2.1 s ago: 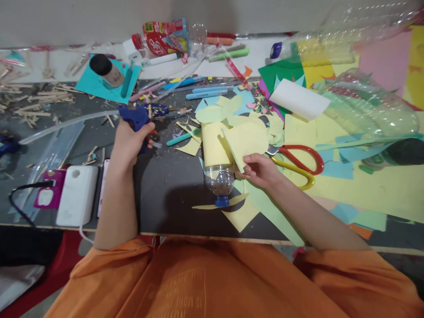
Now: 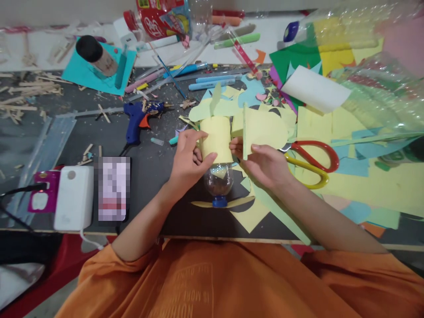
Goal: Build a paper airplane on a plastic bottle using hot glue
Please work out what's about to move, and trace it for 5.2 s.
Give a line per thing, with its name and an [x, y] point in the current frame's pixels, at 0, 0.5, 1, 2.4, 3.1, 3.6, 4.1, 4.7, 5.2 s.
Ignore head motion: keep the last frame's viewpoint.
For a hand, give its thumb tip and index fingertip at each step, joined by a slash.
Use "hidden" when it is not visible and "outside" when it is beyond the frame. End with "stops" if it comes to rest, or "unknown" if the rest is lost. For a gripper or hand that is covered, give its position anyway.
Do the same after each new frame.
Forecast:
left hand: [213, 153]/[207, 137] [217, 151]/[213, 132] [222, 157]/[219, 133] [218, 155]/[221, 134] stops
right hand: [246, 146]/[236, 144] [249, 148]/[251, 155] [244, 149]/[247, 154] [241, 149]/[247, 156] [238, 146]/[245, 154] [237, 146]/[244, 153] [235, 148]/[244, 161] stops

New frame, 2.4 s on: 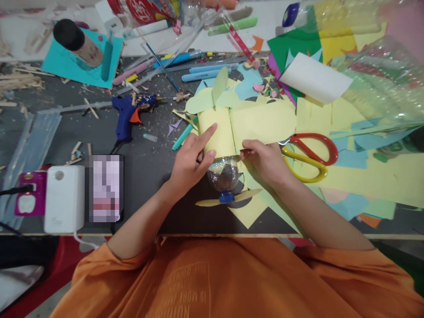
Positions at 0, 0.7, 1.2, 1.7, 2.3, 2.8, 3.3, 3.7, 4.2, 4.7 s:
rounded yellow paper wing: [264, 125] [263, 124] [266, 124] [263, 124] [265, 124] [263, 124] [263, 124] [264, 124] [264, 124] [248, 114]
plastic bottle airplane body with paper tail and propeller: [219, 146] [219, 146] [219, 146] [219, 146] [219, 146] [218, 146] [218, 146] [219, 146] [218, 146] [208, 144]
left hand: [215, 151]/[218, 128] [215, 151]/[217, 127] [215, 151]/[219, 128] [215, 151]/[216, 127] [216, 150]/[216, 127] [215, 149]/[217, 127] [215, 149]/[217, 127] [217, 149]/[218, 127] [216, 150]/[216, 127] [202, 145]/[207, 125]
right hand: [239, 143]/[245, 151] [235, 140]/[243, 149] [234, 141]/[242, 148] [232, 142]/[242, 156] [231, 143]/[242, 156] [231, 143]/[241, 158] [230, 143]/[241, 157] [230, 143]/[241, 158] [230, 144]/[241, 157] [238, 157]/[230, 145]

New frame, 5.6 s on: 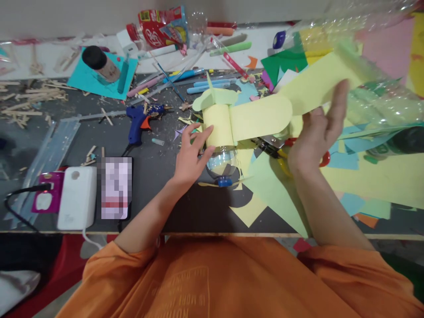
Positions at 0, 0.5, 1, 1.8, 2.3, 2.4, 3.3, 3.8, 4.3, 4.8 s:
blue hot glue gun: [139, 117] [139, 117] [139, 117] [140, 116] [144, 106] [161, 115] [190, 143] stops
rounded yellow paper wing: [261, 117] [261, 109] [261, 100] stops
rounded yellow paper wing: hidden [260, 100] [229, 130] [292, 124] [283, 125] [281, 125] [274, 126] stops
plastic bottle airplane body with paper tail and propeller: [220, 139] [233, 120] stops
left hand: [214, 148]/[214, 130] [213, 121]/[221, 120] [208, 127]/[213, 127] [153, 124]/[134, 128] [166, 128]/[147, 118] [180, 135]/[163, 124] [194, 154]/[184, 153] stops

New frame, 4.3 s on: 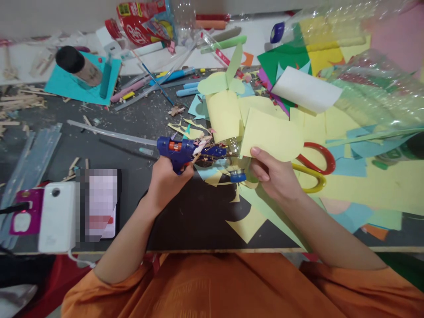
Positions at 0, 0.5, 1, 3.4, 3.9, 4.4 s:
blue hot glue gun: [184, 152] [182, 150] [182, 149] [169, 141] [170, 141] [159, 136]
rounded yellow paper wing: [273, 136] [273, 137] [273, 138] hidden [267, 142] [270, 141]
left hand: [186, 164]/[177, 163] [184, 163]/[176, 163] [184, 163]/[174, 160] [181, 157]/[169, 151] [180, 156]/[171, 152] [180, 150]/[162, 144]

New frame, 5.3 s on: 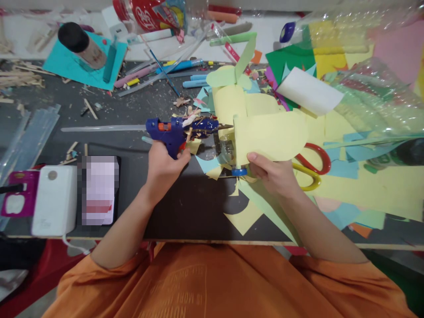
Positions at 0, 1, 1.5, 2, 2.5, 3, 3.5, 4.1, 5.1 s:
blue hot glue gun: [174, 133] [149, 115] [122, 110] stops
rounded yellow paper wing: [262, 103] [262, 103] [262, 103] [262, 103] [262, 103] [265, 101] [269, 122] [264, 125] [262, 125]
rounded yellow paper wing: [271, 137] [281, 131] [272, 130] [225, 160] [163, 111] [160, 117] [172, 126] [176, 127] [178, 127]
plastic bottle airplane body with paper tail and propeller: [228, 120] [228, 120] [228, 120] [228, 120] [228, 120] [224, 125] [221, 137] [221, 139] [220, 141]
left hand: [186, 150]/[169, 143] [163, 129]/[145, 118] [128, 120]/[120, 110] [227, 170]/[221, 168] [167, 113]/[167, 118] [163, 117]/[161, 123] [178, 130]/[178, 130] [185, 134]/[185, 132] [186, 136]/[187, 136]
right hand: [245, 153]/[266, 175] [258, 150]/[278, 167] [254, 150]/[282, 169] [234, 190]/[239, 187] [269, 131]/[259, 133] [251, 109]/[253, 118] [257, 128]/[244, 130] [257, 131]/[243, 127] [254, 132]/[238, 127]

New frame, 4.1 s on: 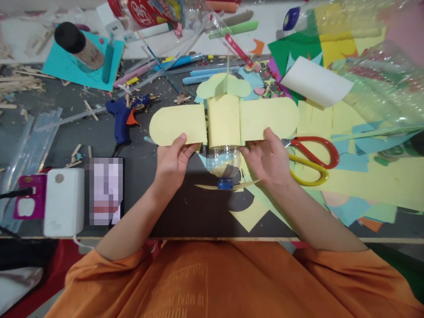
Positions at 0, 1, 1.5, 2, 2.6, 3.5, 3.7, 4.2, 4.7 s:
left hand: [187, 133]/[187, 130] [188, 134]/[189, 135] [192, 137]/[186, 138] [197, 138]/[191, 145] [195, 139]/[189, 146] [194, 138]/[192, 147] [195, 139]/[192, 147] [198, 141]/[190, 144] [205, 146]/[195, 142]

